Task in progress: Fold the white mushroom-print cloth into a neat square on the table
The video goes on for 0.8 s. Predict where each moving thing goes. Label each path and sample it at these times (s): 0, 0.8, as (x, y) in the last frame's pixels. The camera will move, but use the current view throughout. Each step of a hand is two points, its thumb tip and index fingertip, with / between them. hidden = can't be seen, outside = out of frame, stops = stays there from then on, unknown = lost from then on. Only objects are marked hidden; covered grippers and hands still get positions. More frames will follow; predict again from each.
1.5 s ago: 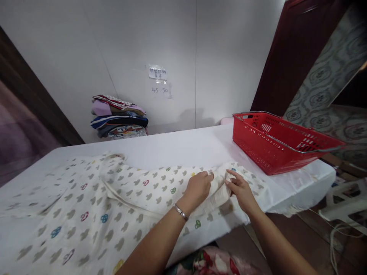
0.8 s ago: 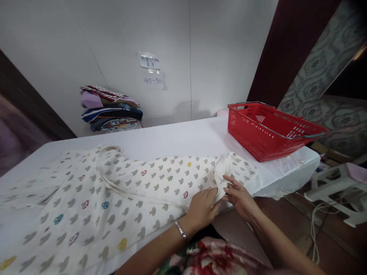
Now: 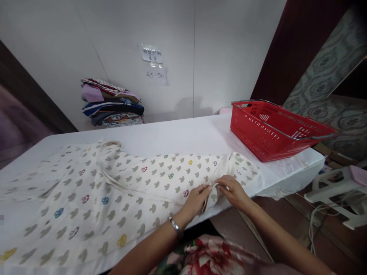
left hand: (212, 188)/(214, 188) (218, 198)/(216, 183)
right hand: (219, 186)/(214, 185) (221, 181)/(212, 175)

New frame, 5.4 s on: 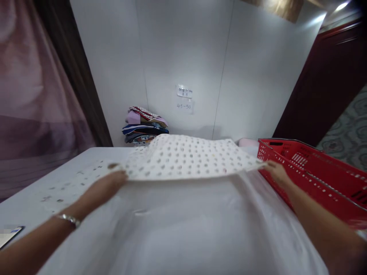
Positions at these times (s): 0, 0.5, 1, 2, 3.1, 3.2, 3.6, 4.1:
white mushroom-print cloth: (189, 159) (189, 199) (196, 207) (181, 206) (171, 198) (169, 197) (161, 198) (160, 201)
left hand: (128, 188)/(128, 191) (107, 254)/(114, 244) (112, 273)/(120, 262) (108, 272)/(115, 270) (92, 197)/(100, 196) (88, 198)/(98, 197) (70, 212)/(69, 202) (61, 215)/(59, 203)
right hand: (262, 174)/(260, 174) (289, 220)/(284, 219) (281, 230)/(273, 223) outside (106, 205)/(112, 203) (101, 203)/(108, 202) (74, 215)/(81, 206) (62, 218)/(68, 212)

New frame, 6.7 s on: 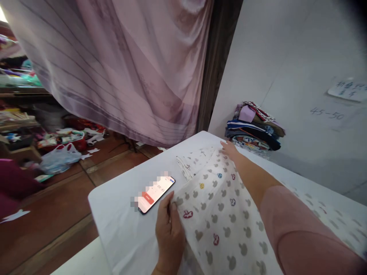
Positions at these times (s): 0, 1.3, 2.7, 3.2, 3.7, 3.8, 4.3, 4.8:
white mushroom-print cloth: (232, 218) outside outside outside outside outside outside hidden
left hand: (173, 204)/(171, 194) (167, 199)/(165, 186) (172, 188)/(172, 179) outside unknown
right hand: (221, 141)/(223, 139) (252, 217)/(257, 203) outside outside outside outside outside unknown

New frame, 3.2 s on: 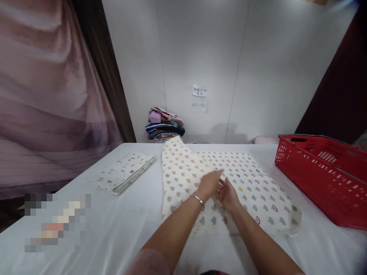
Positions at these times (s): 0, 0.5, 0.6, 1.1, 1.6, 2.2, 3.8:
white mushroom-print cloth: (221, 183) (224, 185) (224, 186) (223, 185) (238, 183) (237, 188) (213, 194)
left hand: (217, 180)/(222, 172) (227, 213)/(232, 199) (223, 216)/(229, 202) (197, 221)/(203, 205) (197, 213)/(204, 202) (202, 222)/(209, 215) (159, 200)/(163, 191)
right hand: (223, 177)/(217, 179) (229, 190)/(225, 194) (226, 193)/(224, 194) (225, 196)/(225, 194) (274, 155)/(270, 152) (295, 201)/(293, 198) (262, 245)/(258, 243)

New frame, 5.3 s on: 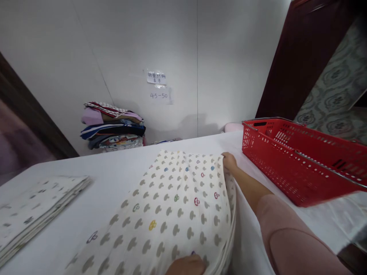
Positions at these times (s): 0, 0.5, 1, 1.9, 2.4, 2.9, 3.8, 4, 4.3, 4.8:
white mushroom-print cloth: (175, 208) (177, 208) (176, 209) (173, 213) (179, 215) (147, 190) (151, 195) (151, 205) (151, 208) (148, 208)
right hand: (224, 159)/(220, 155) (225, 157)/(223, 156) (227, 160)/(228, 153) (223, 176)/(231, 165) (241, 191)/(239, 187) (219, 129)/(219, 125) (218, 205)/(220, 202) (218, 215)/(222, 212) (221, 217)/(225, 202) (222, 220)/(223, 216)

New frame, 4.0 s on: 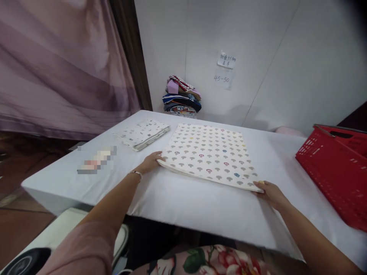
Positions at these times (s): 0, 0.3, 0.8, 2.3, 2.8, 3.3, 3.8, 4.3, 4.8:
white mushroom-print cloth: (208, 153) (208, 154) (208, 152) (215, 159) (215, 159) (213, 157) (208, 157) stops
left hand: (161, 161)/(164, 160) (158, 170)/(166, 162) (174, 172)/(178, 167) (162, 169)/(165, 169) (158, 171)/(162, 168) (165, 164)/(165, 163) (158, 166)/(159, 161) (192, 180)/(193, 177) (193, 177)/(194, 177)

